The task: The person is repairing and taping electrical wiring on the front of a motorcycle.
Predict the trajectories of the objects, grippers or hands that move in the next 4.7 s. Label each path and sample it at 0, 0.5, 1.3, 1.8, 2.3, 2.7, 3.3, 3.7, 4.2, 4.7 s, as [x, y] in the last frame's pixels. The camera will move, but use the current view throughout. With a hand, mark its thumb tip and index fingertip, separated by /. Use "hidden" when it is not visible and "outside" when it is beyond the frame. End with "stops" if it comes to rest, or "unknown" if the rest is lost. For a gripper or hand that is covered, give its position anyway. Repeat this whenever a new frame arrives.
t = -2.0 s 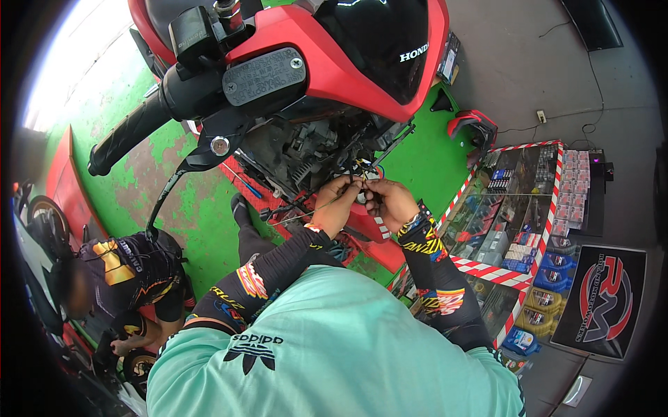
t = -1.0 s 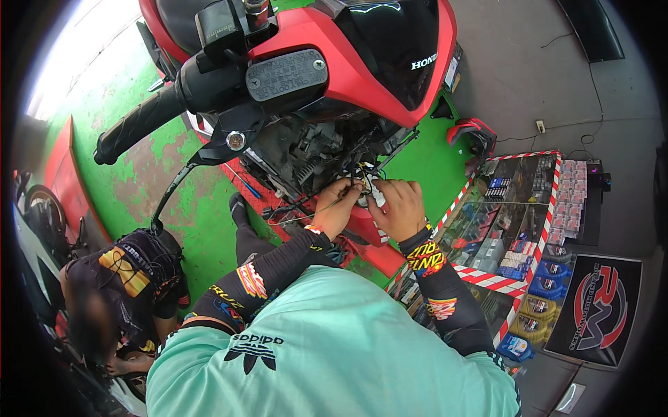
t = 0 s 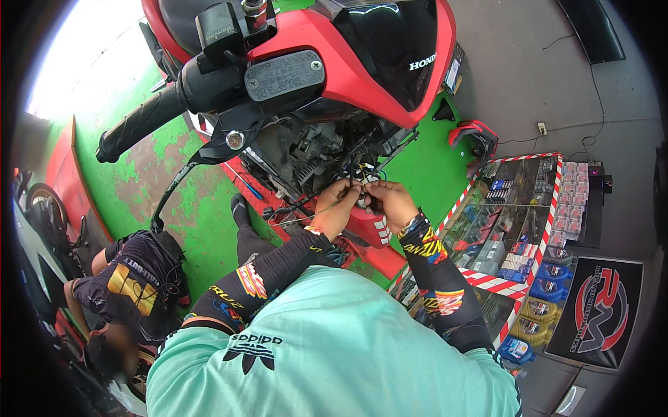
bundle of thin electrical wires: [362, 178] [362, 178] [355, 177] [350, 176] [349, 177] stops
left hand: [359, 189]/[366, 188] [357, 189]/[362, 189] [350, 190]/[354, 189] [341, 187]/[345, 185] [338, 183]/[341, 182] [339, 183]/[343, 184] [339, 182]/[343, 186] [340, 182]/[344, 187] [341, 187]/[340, 190] [336, 189]/[333, 182]
right hand: [370, 183]/[365, 193] [371, 193]/[372, 187] [363, 190]/[362, 183] [368, 187]/[362, 178] [353, 190]/[351, 186] [347, 184]/[344, 190] [349, 186]/[359, 189] [358, 192]/[356, 183] stops

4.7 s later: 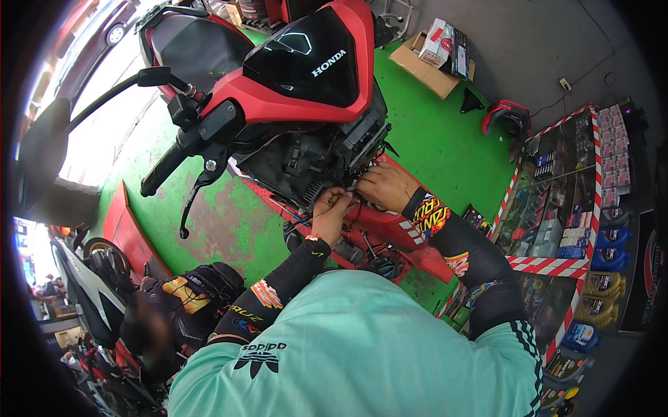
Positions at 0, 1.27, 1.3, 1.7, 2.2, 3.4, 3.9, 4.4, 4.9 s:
left hand: [347, 196]/[346, 191] [355, 192]/[356, 189] [355, 192]/[356, 190] [351, 191]/[353, 190] [355, 190]/[358, 187] [351, 192]/[354, 190] [349, 193]/[350, 190] [350, 193]/[349, 190] [365, 225]/[362, 228]
right hand: [365, 195]/[365, 189] [369, 189]/[362, 179] [368, 186]/[361, 175] [364, 190]/[362, 183] [366, 195]/[365, 186] [365, 200]/[366, 195] [362, 202]/[361, 195] [361, 193]/[359, 185] [360, 190]/[363, 184]

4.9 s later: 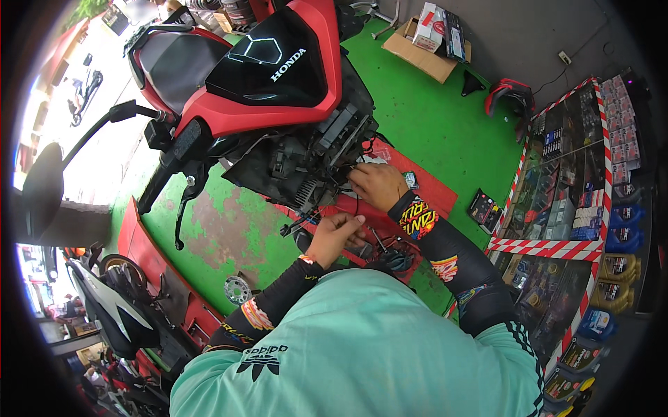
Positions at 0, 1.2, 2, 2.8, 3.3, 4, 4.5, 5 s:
left hand: [361, 221]/[360, 224] [346, 186]/[348, 184] [341, 185]/[345, 183] [343, 186]/[342, 183] [342, 183]/[339, 178] [350, 188]/[347, 189] [346, 185]/[346, 186] [342, 186]/[341, 182]
right hand: [355, 186]/[356, 180] [359, 184]/[352, 170] [359, 198]/[359, 194] [354, 184]/[349, 174] [352, 183]/[351, 174] [357, 186]/[358, 179] [357, 187]/[353, 181] [351, 183]/[348, 173]

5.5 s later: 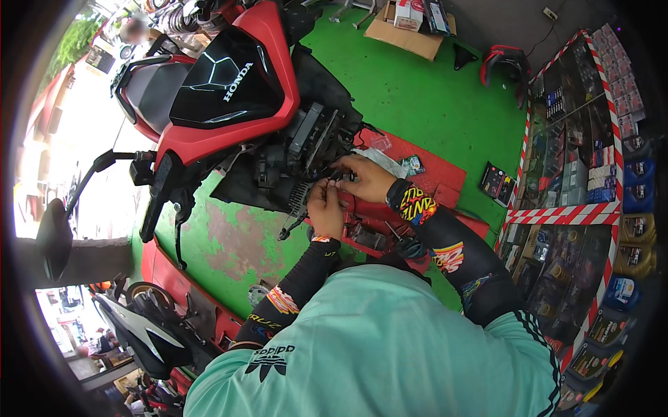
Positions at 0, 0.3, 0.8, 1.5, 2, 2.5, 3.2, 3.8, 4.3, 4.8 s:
right hand: [340, 180]/[337, 173] [339, 173]/[340, 172] [338, 168]/[339, 166] [354, 191]/[344, 183] [348, 191]/[342, 180] [346, 183]/[342, 176] [346, 185]/[347, 177] [347, 184]/[349, 178] [348, 179]/[347, 170] [344, 176]/[345, 174]

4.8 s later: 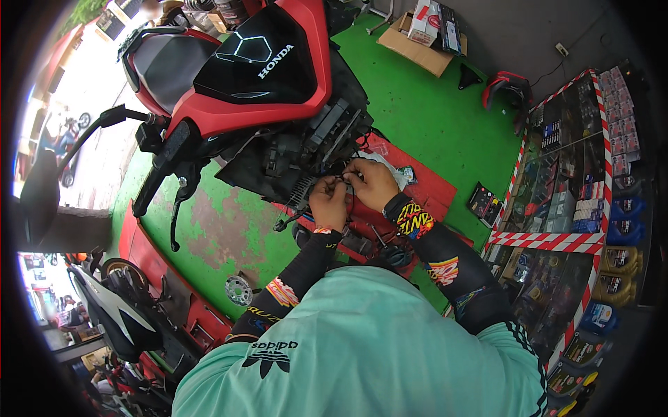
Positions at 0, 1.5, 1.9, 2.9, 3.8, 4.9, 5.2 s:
left hand: [341, 182]/[338, 179] [339, 184]/[339, 179] [337, 181]/[338, 181] [338, 180]/[339, 178] [334, 195]/[340, 186] [327, 183]/[316, 178] [320, 184]/[313, 179]
right hand: [349, 176]/[349, 174] [349, 182]/[350, 175] [350, 181]/[350, 179] [347, 181]/[344, 174] [348, 177]/[349, 173] [378, 185]/[378, 175] [401, 208]/[403, 199]

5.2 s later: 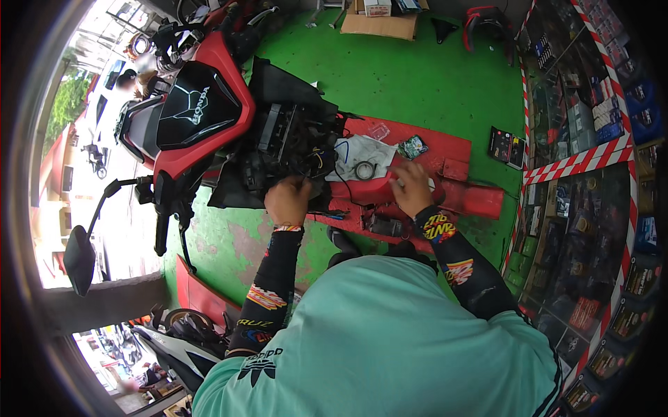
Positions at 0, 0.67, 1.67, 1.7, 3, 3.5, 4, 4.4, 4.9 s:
roll of black electrical tape: [364, 170] [364, 198] [313, 229] [312, 230] [261, 295] [269, 307] [292, 305] [300, 264] [343, 208]
left hand: [307, 182]/[301, 180] [294, 215]/[288, 207] [313, 222]/[311, 195] [312, 226]/[311, 199] [281, 292]/[279, 278] [295, 301]/[293, 291] [290, 293]/[293, 285] [293, 249]/[288, 242] [299, 207]/[293, 197]
right hand: [396, 179]/[394, 169] [371, 211]/[370, 191] [336, 215]/[337, 209] [336, 217]/[337, 211] [301, 288]/[306, 280] [284, 310]/[282, 304] [288, 311]/[287, 260] [301, 255]/[299, 241] [337, 203]/[335, 199]

